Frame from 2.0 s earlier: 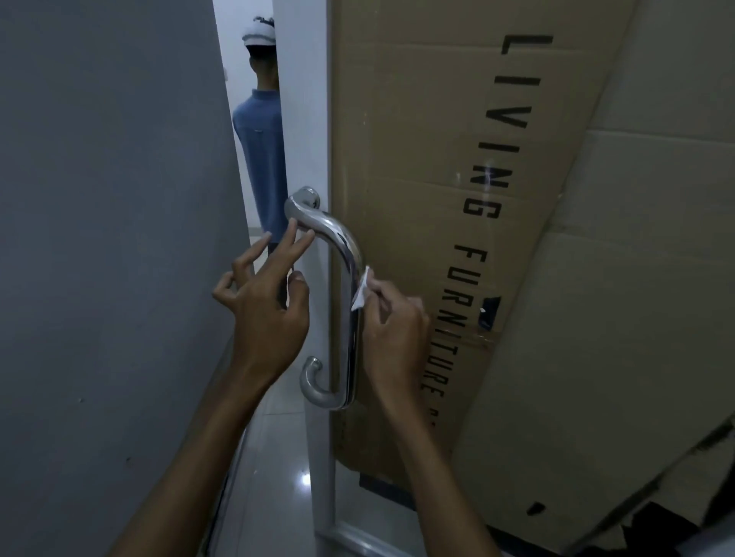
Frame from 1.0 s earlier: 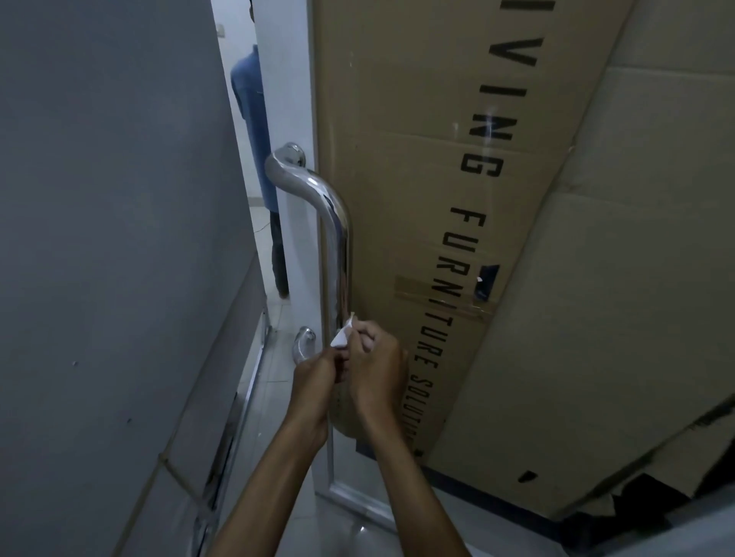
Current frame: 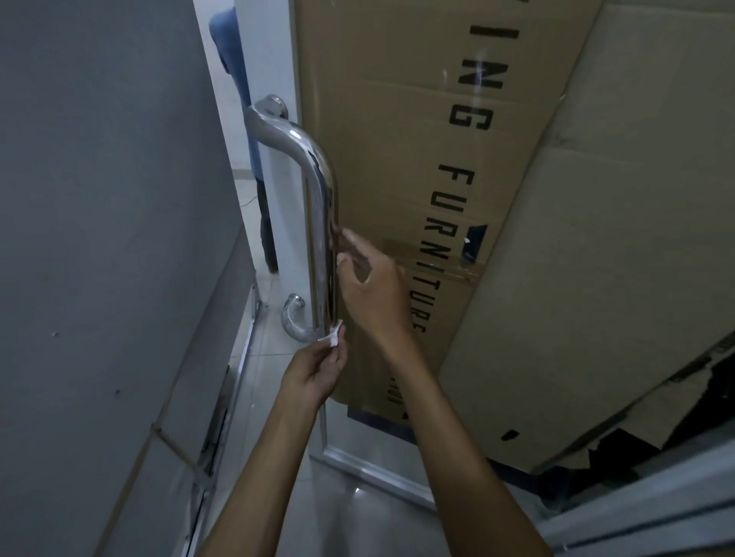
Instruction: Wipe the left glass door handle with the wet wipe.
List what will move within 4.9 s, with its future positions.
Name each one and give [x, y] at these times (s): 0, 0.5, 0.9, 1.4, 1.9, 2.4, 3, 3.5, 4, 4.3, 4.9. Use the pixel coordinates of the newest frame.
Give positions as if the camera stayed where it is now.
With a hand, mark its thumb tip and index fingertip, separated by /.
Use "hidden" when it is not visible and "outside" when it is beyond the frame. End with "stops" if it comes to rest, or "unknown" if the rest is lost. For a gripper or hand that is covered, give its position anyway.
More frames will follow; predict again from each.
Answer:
white wet wipe: [333, 335] [320, 349] [319, 349] [302, 350] [291, 342] [282, 313] [280, 303] [279, 305] [284, 329] [287, 340] [294, 345]
left hand: [344, 345]/[341, 334] [323, 349]/[325, 356] [326, 353]/[332, 350] [301, 346]/[304, 343] [291, 339]/[294, 335] [282, 322]/[289, 318] [280, 311]/[275, 301] [278, 304]/[274, 303] [288, 328]/[295, 319] [290, 341]/[294, 329] [294, 348]/[300, 337]
right hand: [342, 253]/[347, 225] [338, 258]/[345, 231] [336, 253]/[373, 222] [322, 247]/[359, 218] [321, 249]/[330, 239] [323, 245]/[322, 246] [320, 245]/[323, 248] [324, 247]/[320, 252] [324, 247]/[320, 254] [322, 247]/[320, 252] [318, 244]/[322, 248]

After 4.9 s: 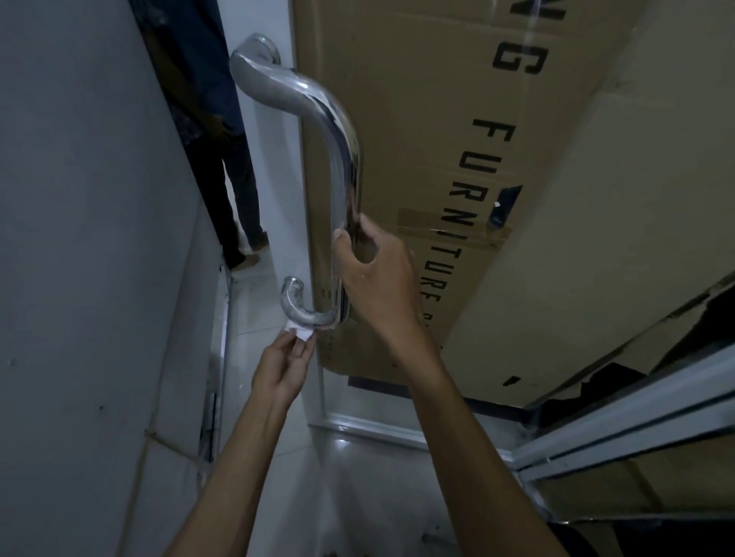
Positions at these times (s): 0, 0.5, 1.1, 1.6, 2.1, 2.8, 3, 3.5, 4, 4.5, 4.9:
white wet wipe: [300, 331] [321, 336] [319, 338] [276, 304] [300, 333] [306, 335] [308, 331] [336, 329] [348, 314] [356, 263] [358, 201]
left hand: [301, 334]/[305, 321] [318, 336]/[322, 325] [316, 336]/[322, 324] [280, 312]/[281, 300] [294, 339]/[298, 331] [287, 343]/[295, 338] [274, 345]/[285, 336] [274, 317]/[282, 309] [323, 307]/[329, 302] [328, 284]/[328, 273] [301, 224]/[313, 215]
right hand: [340, 224]/[337, 227] [344, 228]/[338, 234] [370, 250]/[382, 234] [410, 249]/[396, 239] [364, 336]/[355, 332] [312, 335]/[309, 334] [315, 334]/[304, 327] [344, 326]/[335, 322] [354, 320]/[353, 303] [334, 279]/[366, 244] [334, 246]/[379, 188]

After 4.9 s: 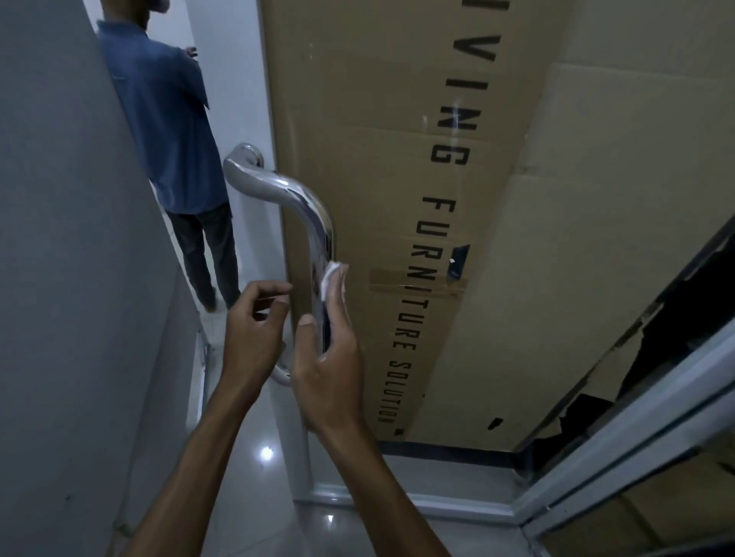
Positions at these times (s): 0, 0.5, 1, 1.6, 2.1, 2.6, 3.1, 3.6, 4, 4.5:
white wet wipe: [330, 277] [309, 190] [264, 163] [262, 160] [261, 158] [270, 162] [279, 173] [316, 198] [324, 200] [318, 197]
left hand: [280, 298]/[291, 289] [238, 218]/[241, 203] [247, 165]/[236, 156] [249, 153]/[236, 136] [242, 158]/[241, 148] [243, 158]/[241, 151] [244, 154]/[246, 142] [241, 156]/[253, 144] stops
right hand: [311, 317]/[347, 265] [313, 226]/[319, 180] [270, 133]/[281, 201] [243, 139]/[292, 179] [257, 110]/[253, 163] [277, 114]/[266, 174] [291, 131]/[268, 175] [318, 145]/[314, 198] [344, 166]/[311, 194] [335, 211]/[317, 201]

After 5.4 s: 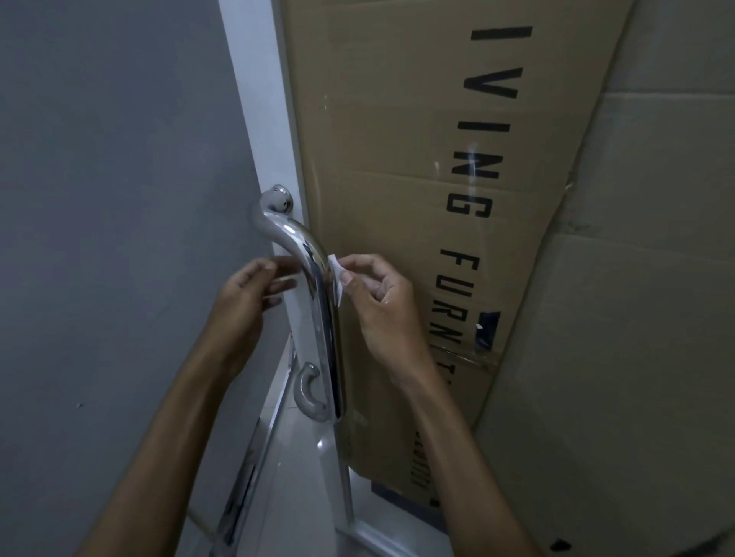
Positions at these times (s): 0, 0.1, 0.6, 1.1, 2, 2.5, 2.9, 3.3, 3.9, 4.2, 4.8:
white wet wipe: [336, 277] [336, 276] [331, 260] [339, 278] [317, 275] [316, 277] [338, 270] [334, 280] [324, 296] [322, 284] [315, 298]
left hand: [269, 263]/[293, 264] [298, 269]/[318, 270] [297, 264]/[321, 262] [305, 279]/[333, 285] [337, 345]/[309, 280] [318, 302]/[315, 258] [319, 283]/[334, 267] [316, 285]/[330, 272] [328, 302]/[328, 295] [323, 293]/[324, 281] [307, 304]/[308, 296]
right hand: [346, 273]/[337, 267] [342, 268]/[335, 266] [369, 251]/[355, 256] [386, 263]/[363, 263] [382, 293]/[355, 293] [398, 300]/[370, 299] [396, 301]/[368, 300] [409, 299]/[381, 299] [401, 305]/[374, 306] [402, 306]/[377, 306] [333, 302]/[337, 273]

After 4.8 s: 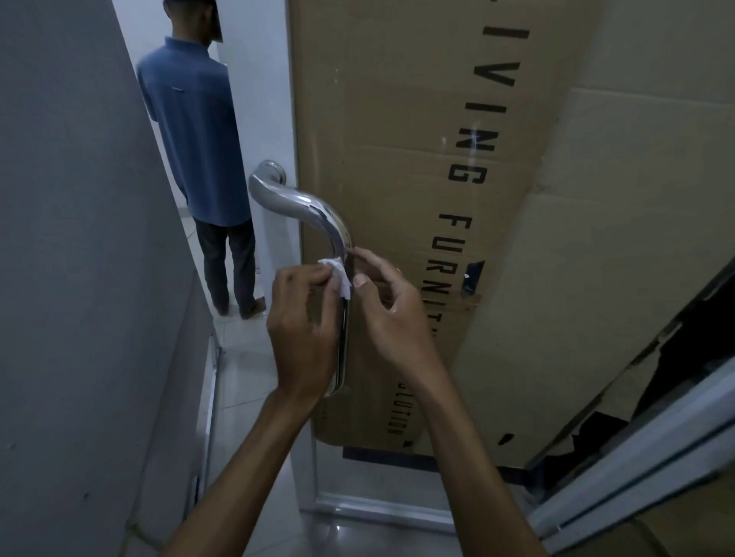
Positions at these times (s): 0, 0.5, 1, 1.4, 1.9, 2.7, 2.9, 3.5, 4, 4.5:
white wet wipe: [338, 274] [340, 254] [331, 265] [356, 253] [351, 296] [355, 264] [353, 285] [354, 280] [332, 273] [341, 283]
left hand: [331, 282]/[329, 274] [336, 253]/[330, 244] [334, 267]/[348, 286] [336, 266]/[333, 262] [332, 270]/[340, 268] [329, 269]/[320, 252] [328, 270]/[324, 257] [330, 271]/[335, 270] [311, 273]/[331, 262] [340, 288]/[328, 291]
right hand: [360, 276]/[353, 249] [386, 276]/[379, 249] [364, 262]/[361, 231] [363, 257]/[344, 254] [344, 319]/[358, 280] [372, 261]/[340, 258] [353, 299]/[346, 279] [374, 235]/[340, 265] [359, 245]/[352, 235] [364, 242]/[349, 239]

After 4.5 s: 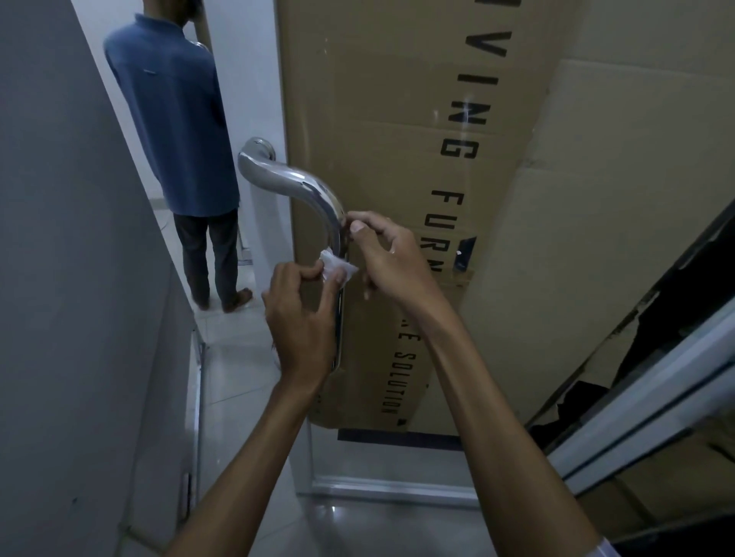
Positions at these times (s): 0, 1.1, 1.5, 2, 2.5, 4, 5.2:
white wet wipe: [336, 268] [333, 261] [333, 316] [331, 352] [328, 254] [265, 181] [283, 158]
left hand: [336, 273]/[323, 277] [336, 267]/[324, 270] [340, 319]/[323, 324] [342, 353]/[327, 357] [343, 258]/[332, 251] [276, 171]/[296, 159] [249, 161]/[273, 173]
right hand: [359, 224]/[343, 222] [346, 219]/[343, 216] [343, 217]/[345, 212] [349, 209]/[331, 236] [360, 194]/[332, 248] [398, 220]/[354, 234] [282, 138]/[307, 162]

